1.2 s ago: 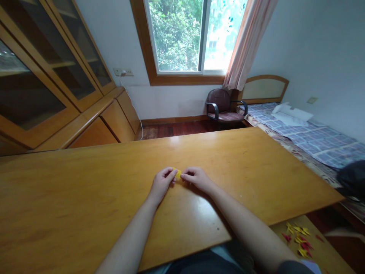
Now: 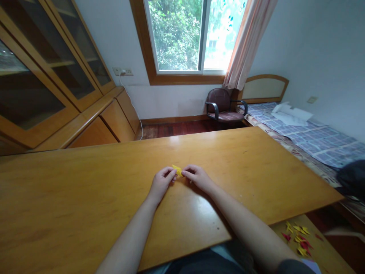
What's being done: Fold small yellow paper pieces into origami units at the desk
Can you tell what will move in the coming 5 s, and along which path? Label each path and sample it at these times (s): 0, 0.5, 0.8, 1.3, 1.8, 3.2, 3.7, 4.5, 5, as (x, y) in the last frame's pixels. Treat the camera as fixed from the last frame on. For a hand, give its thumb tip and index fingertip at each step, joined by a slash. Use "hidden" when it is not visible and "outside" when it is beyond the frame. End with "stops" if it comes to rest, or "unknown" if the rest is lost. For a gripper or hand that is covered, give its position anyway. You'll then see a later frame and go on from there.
left hand: (177, 171)/(176, 175) (178, 171)/(177, 176) (177, 171)/(177, 175) (178, 172)/(178, 177) (178, 171)/(179, 173) (182, 176)/(181, 170) (178, 172)/(176, 167) (182, 175)/(181, 177) (178, 172)/(180, 176)
right hand: (182, 173)/(183, 175) (183, 174)/(179, 173) (183, 174)/(182, 173) (181, 178)/(184, 178) (184, 177)/(183, 175) (182, 172)/(185, 164) stops

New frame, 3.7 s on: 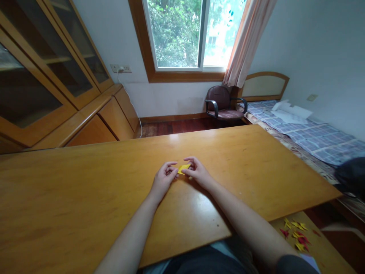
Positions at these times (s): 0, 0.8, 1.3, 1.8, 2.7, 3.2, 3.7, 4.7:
left hand: (178, 169)/(176, 165) (181, 172)/(181, 175) (178, 169)/(179, 174) (181, 171)/(180, 175) (184, 176)/(185, 178) (183, 176)/(184, 177) (182, 174)/(183, 176) (178, 173)/(180, 175)
right hand: (182, 171)/(184, 161) (182, 170)/(185, 162) (183, 172)/(185, 162) (185, 169)/(188, 161) (184, 169)/(186, 167) (184, 168)/(186, 166) (183, 169)/(186, 169) (183, 173)/(181, 173)

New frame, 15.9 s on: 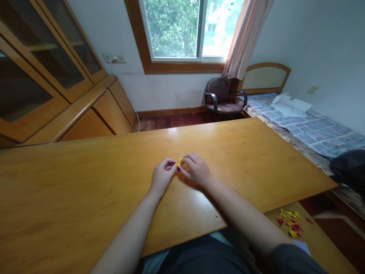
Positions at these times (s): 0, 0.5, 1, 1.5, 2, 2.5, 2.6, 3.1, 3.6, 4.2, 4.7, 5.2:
left hand: (178, 165)/(176, 165) (178, 164)/(176, 165) (177, 164)/(175, 164) (177, 164)/(176, 165) (176, 164)/(175, 163) (178, 165)/(175, 160) (179, 165)/(176, 159) (178, 165)/(175, 159) (176, 165)/(175, 160) (176, 163)/(171, 157) (181, 168)/(175, 157) (177, 166)/(177, 163)
right hand: (180, 167)/(181, 165) (181, 166)/(181, 168) (183, 164)/(184, 165) (183, 163)/(184, 159) (181, 164)/(185, 155) (183, 164)/(181, 159) (183, 164)/(181, 160) (183, 165)/(179, 162) (184, 164)/(181, 162) (182, 168)/(177, 169) (184, 164)/(181, 162) (184, 164)/(181, 163)

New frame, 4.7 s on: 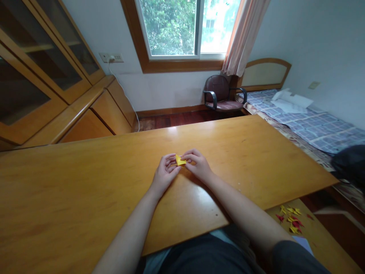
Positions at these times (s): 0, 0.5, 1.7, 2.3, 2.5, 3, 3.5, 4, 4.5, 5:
left hand: (180, 167)/(174, 157) (177, 166)/(176, 162) (178, 166)/(177, 161) (178, 166)/(176, 162) (177, 165)/(176, 163) (178, 164)/(178, 164) (180, 166)/(178, 160) (178, 165)/(177, 160) (177, 164)/(177, 163) (181, 166)/(181, 161)

